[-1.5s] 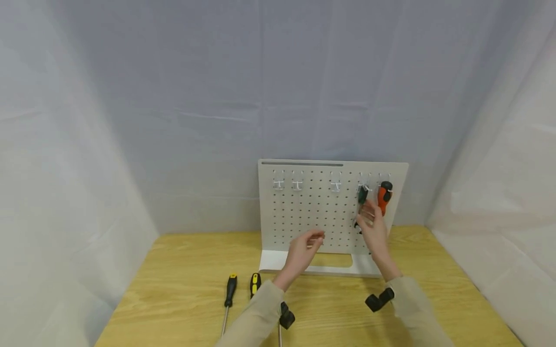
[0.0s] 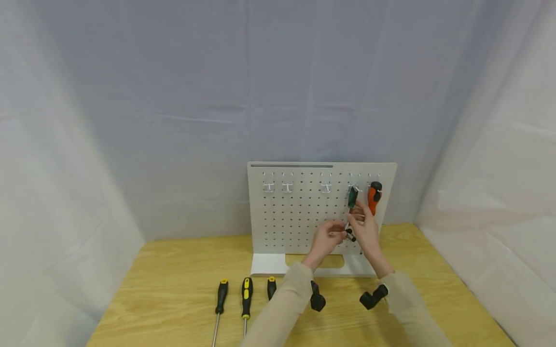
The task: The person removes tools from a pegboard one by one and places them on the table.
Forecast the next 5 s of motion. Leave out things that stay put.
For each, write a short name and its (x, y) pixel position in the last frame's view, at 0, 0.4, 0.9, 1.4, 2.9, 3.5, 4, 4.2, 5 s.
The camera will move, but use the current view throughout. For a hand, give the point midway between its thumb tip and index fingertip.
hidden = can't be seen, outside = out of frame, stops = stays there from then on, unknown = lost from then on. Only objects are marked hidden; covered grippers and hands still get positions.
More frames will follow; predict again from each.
green-handled ratchet wrench: (351, 209) (353, 210) (356, 213) (359, 215) (328, 263) (312, 286) (305, 300) stops
left hand: (336, 227) (340, 229) (341, 231) (343, 234) (318, 281) (305, 303) (298, 318) stops
right hand: (343, 207) (344, 205) (347, 207) (350, 209) (317, 242) (300, 262) (294, 275) stops

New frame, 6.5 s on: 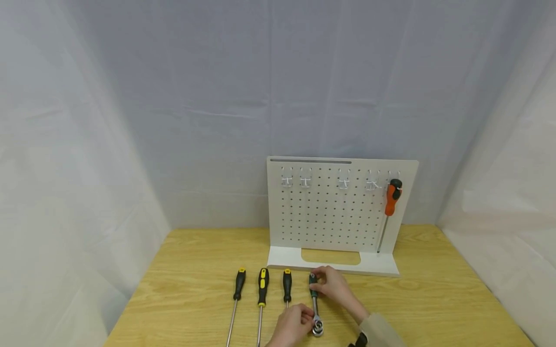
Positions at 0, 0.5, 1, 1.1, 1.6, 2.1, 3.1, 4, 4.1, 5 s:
left hand: (306, 313) (305, 309) (305, 291) (306, 286) (319, 271) (335, 266) (345, 248) (362, 239) (365, 242) (379, 255)
right hand: (303, 276) (304, 276) (318, 268) (323, 264) (357, 239) (385, 216) (384, 200) (383, 204) stops

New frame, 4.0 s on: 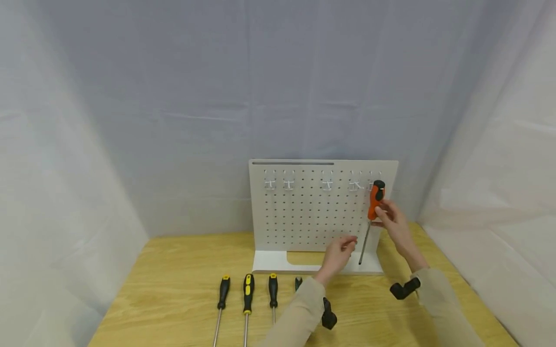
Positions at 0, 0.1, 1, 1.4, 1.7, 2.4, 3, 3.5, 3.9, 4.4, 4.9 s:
orange and black screwdriver: (371, 217) (371, 217) (377, 220) (381, 223) (381, 226) (375, 235) (358, 246) (345, 265) (339, 283) (337, 299) (335, 307)
left hand: (346, 239) (349, 242) (364, 254) (366, 258) (368, 260) (365, 271) (352, 281) (344, 300) (339, 316) (337, 328) (335, 333)
right hand: (366, 204) (365, 204) (369, 206) (372, 208) (374, 210) (365, 216) (350, 223) (333, 237) (325, 256) (322, 272) (319, 280)

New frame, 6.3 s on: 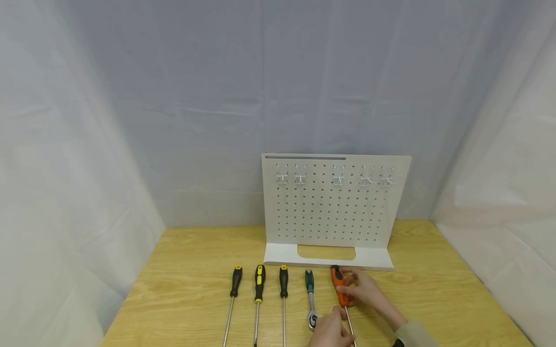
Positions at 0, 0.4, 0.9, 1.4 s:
left hand: (342, 324) (341, 320) (341, 316) (342, 310)

